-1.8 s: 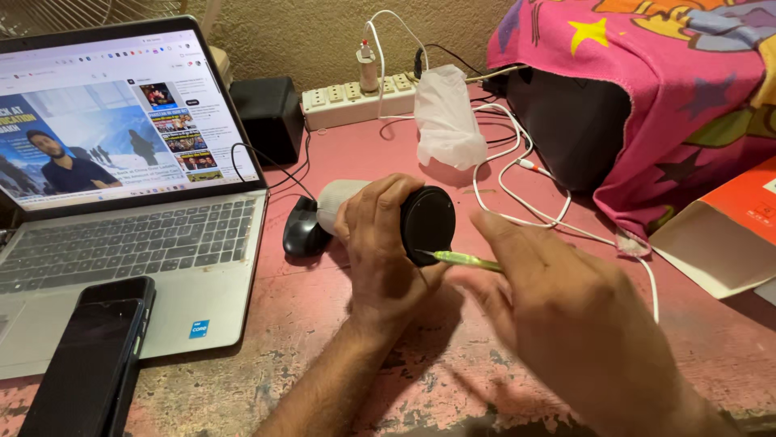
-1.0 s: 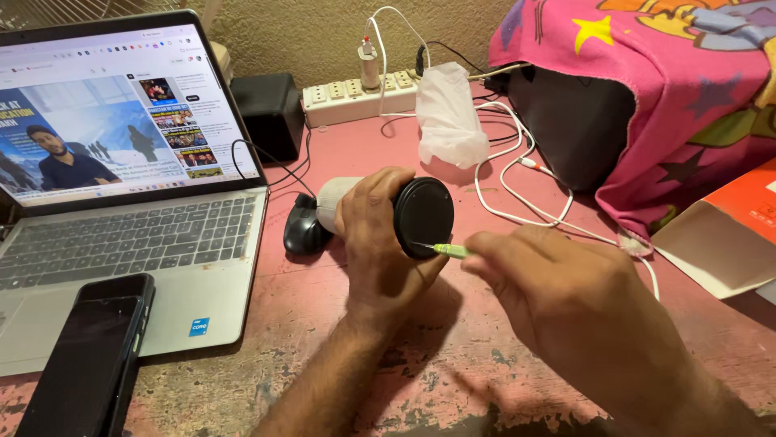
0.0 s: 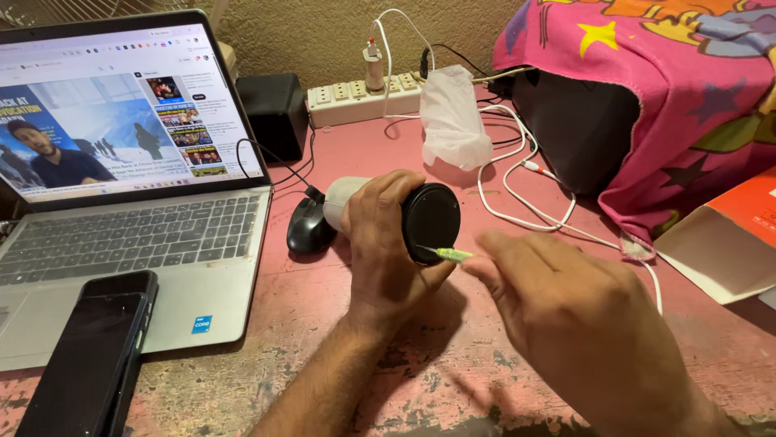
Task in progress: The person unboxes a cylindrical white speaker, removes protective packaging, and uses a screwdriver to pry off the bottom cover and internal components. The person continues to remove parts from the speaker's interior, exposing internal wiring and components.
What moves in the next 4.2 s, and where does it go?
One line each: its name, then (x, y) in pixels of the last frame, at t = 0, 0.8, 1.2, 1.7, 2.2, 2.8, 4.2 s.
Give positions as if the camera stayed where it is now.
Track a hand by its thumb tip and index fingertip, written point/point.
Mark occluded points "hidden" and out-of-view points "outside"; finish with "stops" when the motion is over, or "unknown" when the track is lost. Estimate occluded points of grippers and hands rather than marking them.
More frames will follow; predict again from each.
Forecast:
green precision screwdriver: (480, 260) (502, 251) (489, 256) (502, 247) (503, 253) stops
round black speaker bottom cover: (432, 223) (416, 219) (420, 219) stops
left hand: (465, 247)/(416, 177) (447, 242)/(395, 176) (448, 236)/(400, 179) stops
right hand: (478, 275)/(482, 242) (495, 261)/(497, 241) (481, 270)/(488, 250) (490, 261)/(501, 250) (479, 263)/(507, 258) (481, 267)/(495, 241) (482, 269)/(493, 249)

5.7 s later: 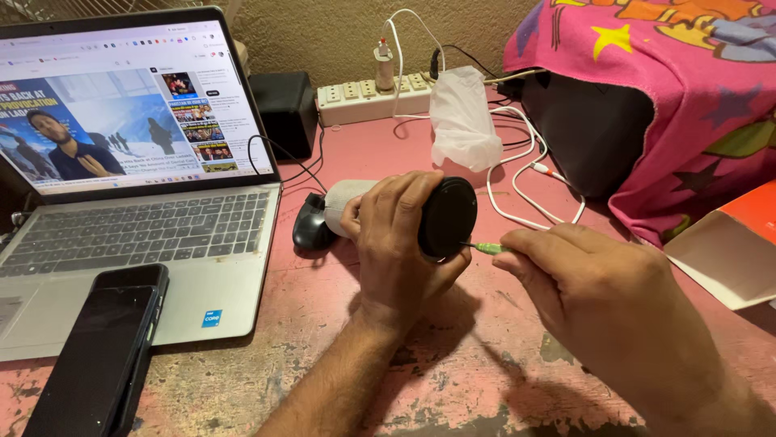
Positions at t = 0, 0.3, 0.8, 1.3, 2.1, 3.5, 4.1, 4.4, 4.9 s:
white cylindrical speaker: (390, 212) (392, 212) (411, 219) (405, 218) (409, 212) (420, 240) (420, 238) (410, 241) (412, 243)
green precision screwdriver: (519, 252) (581, 198) (519, 236) (538, 215) (605, 195) (526, 291) (507, 284) (499, 331) (505, 329)
round black speaker bottom cover: (449, 217) (452, 220) (485, 235) (529, 240) (528, 249) stops
left hand: (465, 244)/(436, 177) (461, 241)/(446, 176) (475, 248)/(463, 185) (460, 241)/(398, 156) (464, 232)/(386, 145) (355, 187)/(391, 187) (395, 190)/(395, 195) (395, 191)/(365, 201) (390, 191)/(362, 205)
right hand: (501, 266)/(513, 235) (580, 205)/(585, 196) (460, 276)/(494, 207) (514, 268)/(557, 229) (575, 197)/(567, 224) (481, 302)/(500, 247) (459, 307)/(488, 241) (462, 310)/(481, 298) (478, 305)/(499, 303)

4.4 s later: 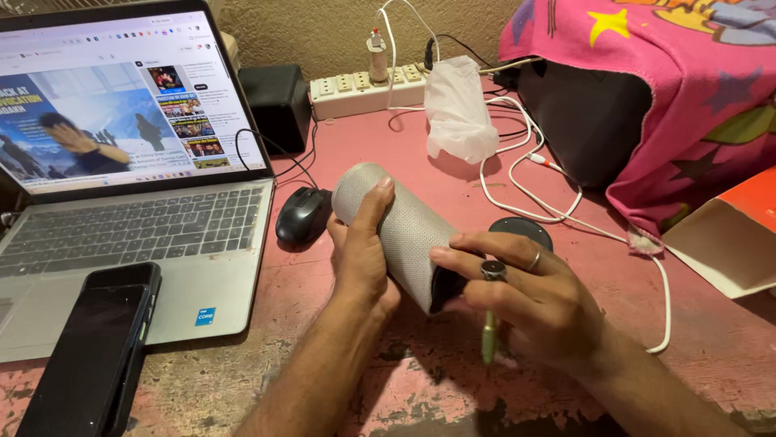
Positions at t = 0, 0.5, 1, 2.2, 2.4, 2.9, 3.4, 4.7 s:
white cylindrical speaker: (400, 235) (402, 238) (399, 243) (443, 246) (442, 246) (443, 250) (448, 260) (451, 222)
green precision screwdriver: (491, 325) (497, 323) (507, 346) (556, 313) (547, 315) (552, 314) (580, 322) (534, 343)
left hand: (384, 185)/(356, 197) (379, 185)/(354, 200) (378, 182)/(363, 191) (466, 272)/(447, 193) (466, 270)/(445, 191) (461, 274)/(452, 199) (467, 295)/(463, 207) (458, 254)/(440, 185)
right hand: (454, 305)/(471, 292) (469, 300)/(490, 297) (461, 315)/(489, 312) (469, 264)/(541, 270) (469, 266)/(532, 275) (475, 259)/(534, 271) (478, 271)/(545, 276) (480, 258)/(524, 287)

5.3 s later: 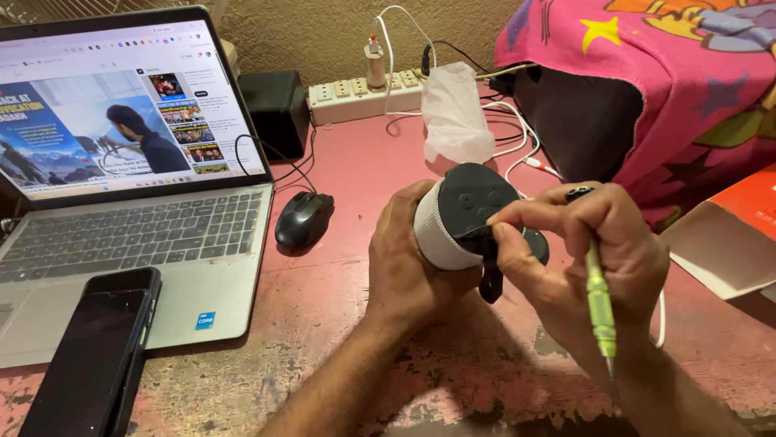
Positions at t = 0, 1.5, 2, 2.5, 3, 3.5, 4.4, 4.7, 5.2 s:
white cylindrical speaker: (453, 221) (455, 222) (429, 215) (439, 231) (446, 251) (426, 241) (408, 240) (410, 242) (415, 236)
green precision screwdriver: (597, 291) (582, 289) (585, 289) (559, 315) (586, 298) (619, 238) (595, 266) (555, 272) (533, 266)
left hand: (487, 255)/(438, 183) (479, 269)/(460, 179) (432, 228)/(429, 174) (442, 247)/(444, 183) (471, 277)/(466, 202) (438, 257)/(442, 199) (425, 256)/(407, 193) (433, 255)/(412, 198) (453, 244)/(427, 192)
right hand: (500, 228)/(564, 244) (484, 248)/(556, 237) (492, 257)/(558, 242) (477, 244)/(538, 259) (481, 261)/(539, 246) (605, 187)/(532, 187) (589, 270)/(591, 250) (546, 282)/(567, 254) (502, 278)/(545, 263)

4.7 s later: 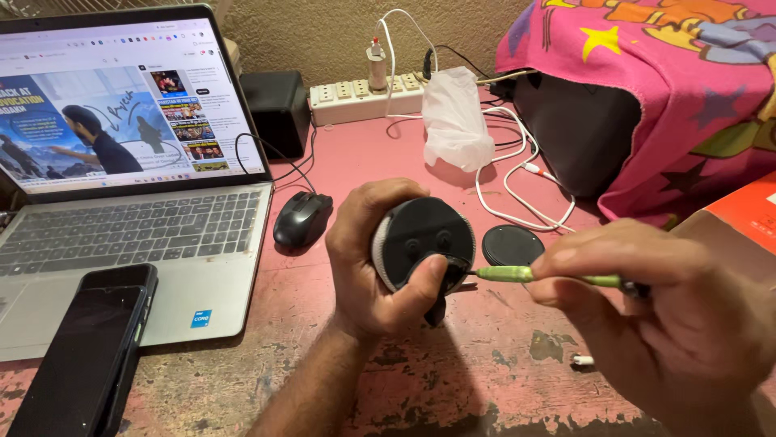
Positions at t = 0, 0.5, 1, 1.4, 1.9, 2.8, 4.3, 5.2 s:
white cylindrical speaker: (412, 245) (417, 239) (417, 225) (418, 206) (416, 206) (401, 205) (394, 214) (389, 209)
green precision screwdriver: (555, 278) (533, 272) (532, 256) (543, 232) (533, 234) (516, 234) (515, 243) (512, 234)
left hand: (435, 259)/(415, 201) (455, 248)/(430, 196) (465, 232)/(438, 184) (473, 208)/(447, 169) (469, 209)/(445, 171) (455, 208)/(426, 168) (456, 220)/(427, 175) (444, 213)/(416, 169)
right hand: (546, 287)/(568, 260) (503, 283)/(546, 269) (510, 273)/(550, 265) (518, 246)/(540, 226) (510, 242)/(533, 235) (502, 246)/(525, 224) (502, 250)/(516, 238) (520, 246)/(500, 231)

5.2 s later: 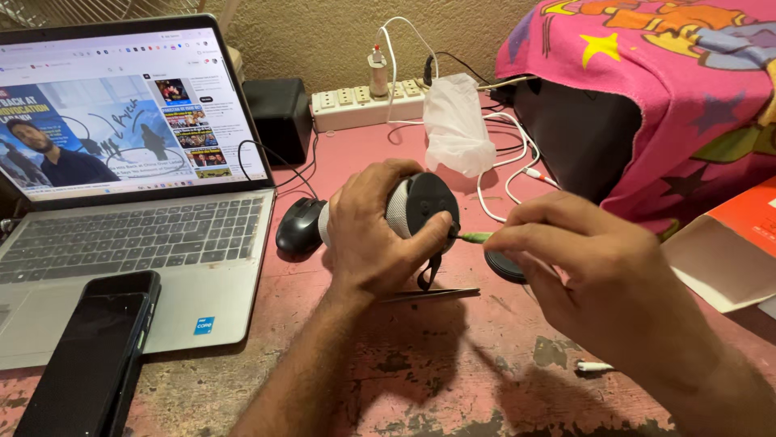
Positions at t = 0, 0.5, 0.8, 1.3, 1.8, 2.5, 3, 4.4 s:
white cylindrical speaker: (389, 216) (407, 207) (409, 208) (412, 212) (419, 216) (412, 226) (412, 225) (401, 222)
green precision screwdriver: (512, 242) (490, 247) (495, 245) (495, 245) (506, 250) (498, 271) (496, 278) (486, 268)
left hand: (444, 219)/(416, 176) (430, 208)/(425, 167) (438, 212)/(435, 169) (440, 215)/(436, 175) (454, 223)/(445, 180) (465, 233)/(448, 190) (461, 234)/(443, 190) (452, 229)/(433, 185)
right hand: (520, 253)/(499, 239) (490, 254)/(487, 230) (492, 254)/(494, 229) (491, 252)/(497, 228) (503, 256)/(506, 232) (476, 280)/(494, 270) (486, 292)/(495, 273) (489, 294)/(478, 252)

